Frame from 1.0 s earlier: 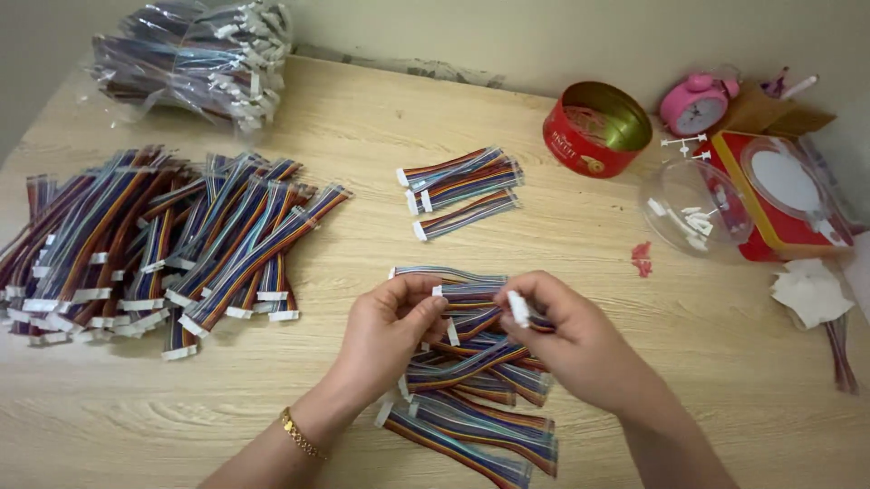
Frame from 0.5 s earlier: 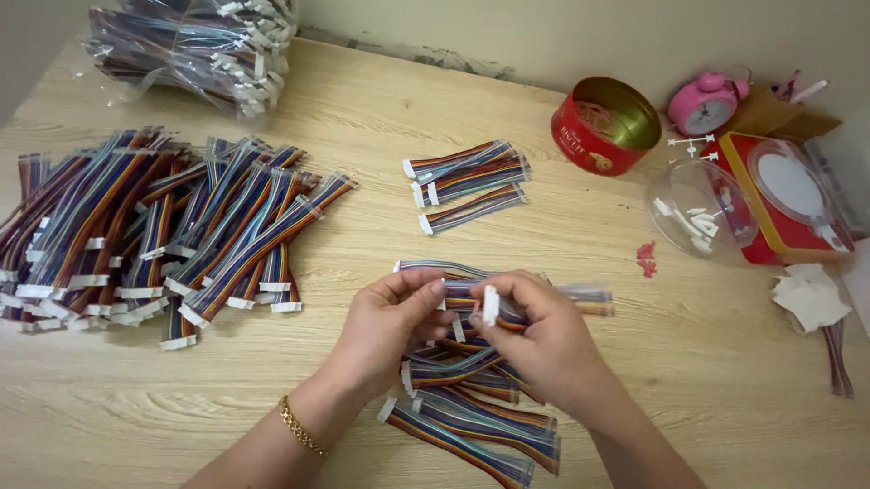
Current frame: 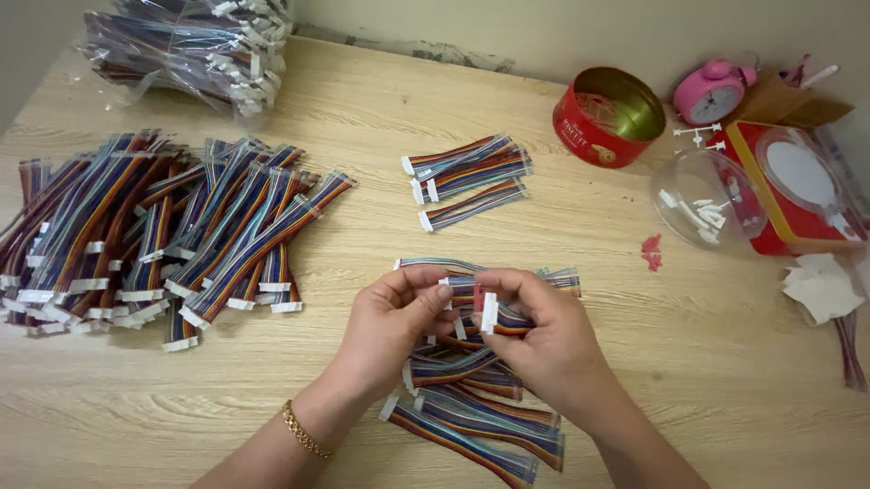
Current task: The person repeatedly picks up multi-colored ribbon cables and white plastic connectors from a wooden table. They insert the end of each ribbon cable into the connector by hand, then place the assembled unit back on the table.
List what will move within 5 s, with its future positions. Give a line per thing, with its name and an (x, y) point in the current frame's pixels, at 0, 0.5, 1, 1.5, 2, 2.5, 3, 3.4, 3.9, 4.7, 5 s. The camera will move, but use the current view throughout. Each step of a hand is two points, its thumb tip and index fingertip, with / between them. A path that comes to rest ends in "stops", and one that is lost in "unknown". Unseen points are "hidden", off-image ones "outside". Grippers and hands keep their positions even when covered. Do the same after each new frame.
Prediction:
rainbow ribbon cable with white connector: (498, 287) (507, 297) (493, 306) (499, 314) (519, 306) (533, 311) (530, 314) (528, 310) (533, 310) (528, 308) (521, 307)
rainbow ribbon cable with white connector: (514, 321) (496, 326) (535, 325) (546, 339) (501, 336) (507, 342) (501, 346) (519, 333) (518, 333) (512, 341) (519, 338)
left hand: (441, 289)/(447, 278) (454, 304)/(458, 285) (445, 297)/(446, 280) (458, 298)/(455, 277) (456, 309)/(451, 281) (466, 313)/(472, 293) (466, 318)/(470, 288) (462, 308)/(476, 285) (463, 311)/(474, 298) (462, 310)/(467, 299) (462, 308)/(467, 297)
right hand: (478, 327)/(477, 283) (470, 344)/(466, 294) (520, 335)/(519, 290) (538, 350)/(530, 301) (493, 348)/(469, 291) (497, 345)/(482, 291) (490, 354)/(473, 302) (487, 346)/(484, 294) (491, 345)/(486, 293) (485, 358)/(485, 291) (503, 346)/(512, 338)

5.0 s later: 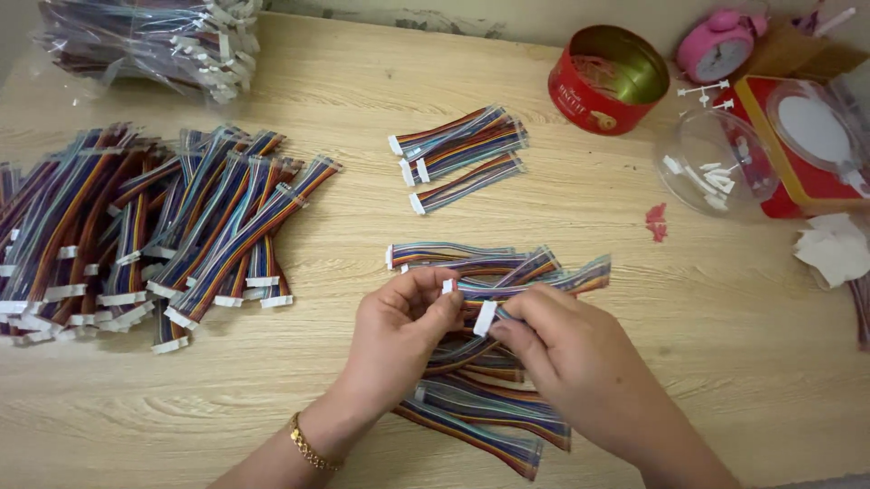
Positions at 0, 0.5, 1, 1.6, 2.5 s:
rainbow ribbon cable with white connector: (517, 291) (511, 288) (518, 305) (516, 310) (510, 298)
left hand: (454, 294)/(460, 282) (466, 316)/(475, 299) (479, 335)/(484, 327) (473, 317)/(483, 313) (456, 296)/(466, 290)
right hand: (497, 335)/(506, 326) (498, 313)/(517, 311) (502, 335)/(517, 329) (495, 328)/(513, 322) (491, 320)/(525, 324)

